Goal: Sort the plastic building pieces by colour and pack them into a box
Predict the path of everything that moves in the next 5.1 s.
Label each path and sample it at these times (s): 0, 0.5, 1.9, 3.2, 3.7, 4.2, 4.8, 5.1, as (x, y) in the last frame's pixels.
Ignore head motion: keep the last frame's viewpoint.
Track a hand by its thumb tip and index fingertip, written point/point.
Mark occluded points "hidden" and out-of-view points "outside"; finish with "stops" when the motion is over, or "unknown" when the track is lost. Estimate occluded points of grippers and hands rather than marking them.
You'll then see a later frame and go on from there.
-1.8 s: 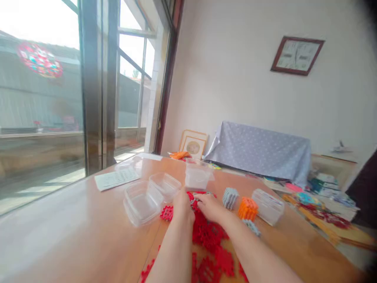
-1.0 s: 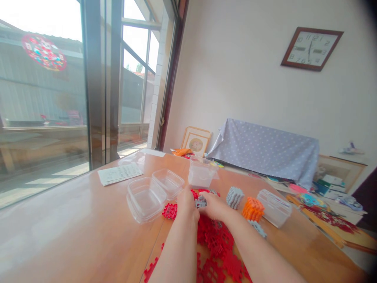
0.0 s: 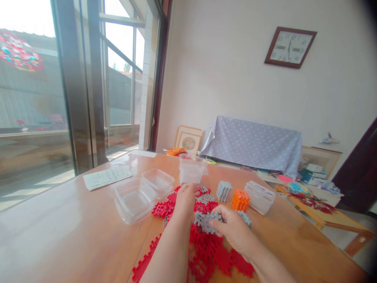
grey lattice building piece: (211, 222) (220, 210) (235, 218) (246, 214) hidden hidden hidden hidden
grey lattice building piece: hidden hidden hidden (214, 221) (214, 221) (214, 221) (238, 201) (233, 203)
left hand: (197, 183)/(198, 185) (211, 188)/(210, 193) (232, 205)/(228, 209) (225, 199)/(219, 201) (214, 214)/(210, 209) (211, 205)/(213, 205) (233, 202)/(230, 193) (231, 199)/(228, 200)
right hand: (210, 222)/(211, 221) (224, 207)/(220, 208) (243, 231)/(233, 208) (255, 223)/(246, 208) (250, 207)/(247, 209) (238, 209)/(236, 213) (245, 205)/(239, 208) (242, 206)/(235, 204)

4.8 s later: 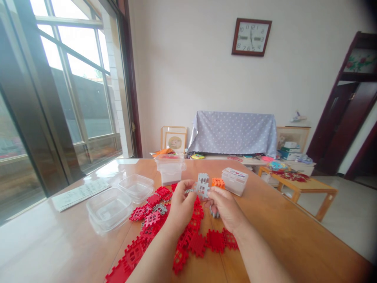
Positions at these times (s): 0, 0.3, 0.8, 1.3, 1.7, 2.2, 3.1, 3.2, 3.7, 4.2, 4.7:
grey lattice building piece: (202, 190) (199, 193) (199, 196) (219, 196) (217, 199) (217, 199) hidden hidden hidden hidden hidden
grey lattice building piece: (179, 224) (179, 224) (179, 224) (179, 224) (179, 224) (179, 224) (179, 224) (179, 224) (175, 226) (171, 228) (176, 212)
left hand: (197, 192)/(196, 185) (195, 190)/(196, 191) (198, 191)/(196, 194) (204, 195)/(205, 195) (207, 195)/(215, 200) (209, 196)/(217, 200) (208, 194)/(215, 198) (209, 194)/(216, 198) (202, 190)/(211, 194) (164, 179)/(174, 183) (173, 181)/(176, 184)
right hand: (208, 192)/(205, 196) (206, 194)/(202, 194) (207, 205)/(204, 187) (224, 202)/(220, 191) (223, 206)/(217, 198) (223, 203)/(218, 192) (230, 198)/(225, 192) (229, 198)/(225, 192) (227, 190)/(225, 192) (181, 230)/(179, 221) (187, 208)/(184, 212)

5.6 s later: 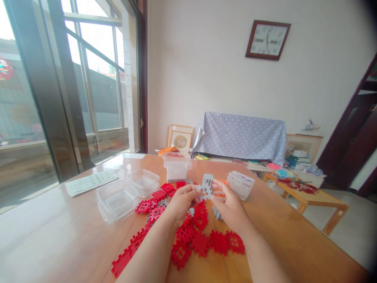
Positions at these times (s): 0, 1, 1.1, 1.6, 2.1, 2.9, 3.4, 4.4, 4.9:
grey lattice building piece: (204, 192) (222, 200) (222, 201) (222, 201) hidden hidden hidden hidden hidden
grey lattice building piece: hidden hidden hidden hidden hidden hidden (191, 209) (202, 195) (205, 192)
left hand: (202, 192)/(199, 194) (211, 192)/(213, 198) (212, 193)/(215, 198) (215, 195)/(219, 198) (214, 194)/(219, 198) (191, 209)/(192, 209) (188, 208)/(189, 206) (197, 187)/(195, 185) (203, 190)/(199, 188)
right hand: (213, 197)/(213, 181) (227, 205)/(224, 196) (227, 206)/(225, 195) (230, 211)/(232, 206) (233, 208)/(233, 207) (218, 201)/(217, 203) (210, 204)/(208, 208) (209, 197)/(206, 191) (214, 197)/(209, 189)

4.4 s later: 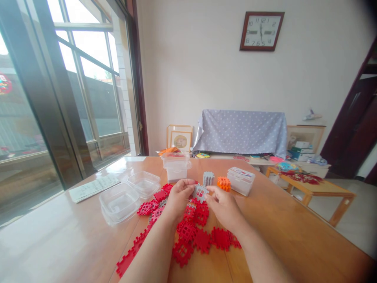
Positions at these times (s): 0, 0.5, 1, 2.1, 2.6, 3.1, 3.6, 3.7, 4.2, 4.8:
grey lattice building piece: (201, 193) (203, 191) (219, 188) (222, 196) hidden hidden hidden hidden hidden hidden
left hand: (196, 186)/(194, 184) (201, 189)/(197, 186) (209, 191)/(208, 189) (210, 191)/(219, 194) (205, 188)/(212, 192) (197, 183)/(204, 187) (181, 171)/(183, 173) (185, 178)/(183, 178) (194, 223)/(196, 213) (192, 195)/(193, 189)
right hand: (207, 196)/(205, 190) (213, 195)/(207, 187) (224, 187)/(224, 186) (226, 195)/(228, 193) (237, 184)/(237, 188) (249, 178)/(246, 182) (246, 177)/(241, 182) (245, 177)/(241, 182) (242, 177)/(237, 183) (240, 177)/(237, 183)

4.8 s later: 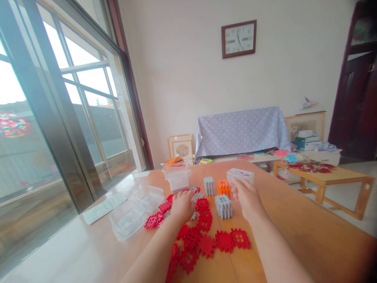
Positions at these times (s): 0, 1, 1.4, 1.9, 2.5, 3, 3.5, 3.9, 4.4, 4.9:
grey lattice building piece: hidden (189, 214) (189, 214) (194, 205) (205, 188) (211, 189) (221, 190) (222, 196) (221, 198) hidden
red building piece: (204, 221) (189, 207) (180, 212) hidden hidden hidden hidden hidden hidden hidden
left hand: (194, 202)/(194, 197) (190, 200)/(186, 189) (179, 199)/(178, 192) (193, 210)/(191, 213) (201, 189)/(199, 191) (210, 194)/(207, 196) (204, 191)/(210, 193) (207, 193)/(215, 194) (208, 192)/(219, 195) (204, 192)/(213, 197)
right hand: (233, 178)/(232, 185) (232, 179)/(232, 184) (231, 179)/(231, 184) (232, 178)/(232, 184) (223, 185)/(221, 186) (217, 199)/(214, 182) (227, 198)/(221, 185) (228, 203)/(221, 192) (228, 203)/(221, 196) unknown

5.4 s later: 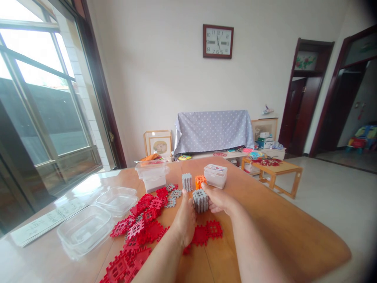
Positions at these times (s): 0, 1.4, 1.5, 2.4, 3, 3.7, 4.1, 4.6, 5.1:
left hand: (188, 191)/(203, 195) (188, 189)/(205, 191) (188, 188)/(205, 191) (190, 188)/(206, 188) (184, 190)/(195, 196) (181, 190)/(194, 199) (183, 190)/(194, 200) (185, 189)/(197, 198) (189, 187)/(198, 198)

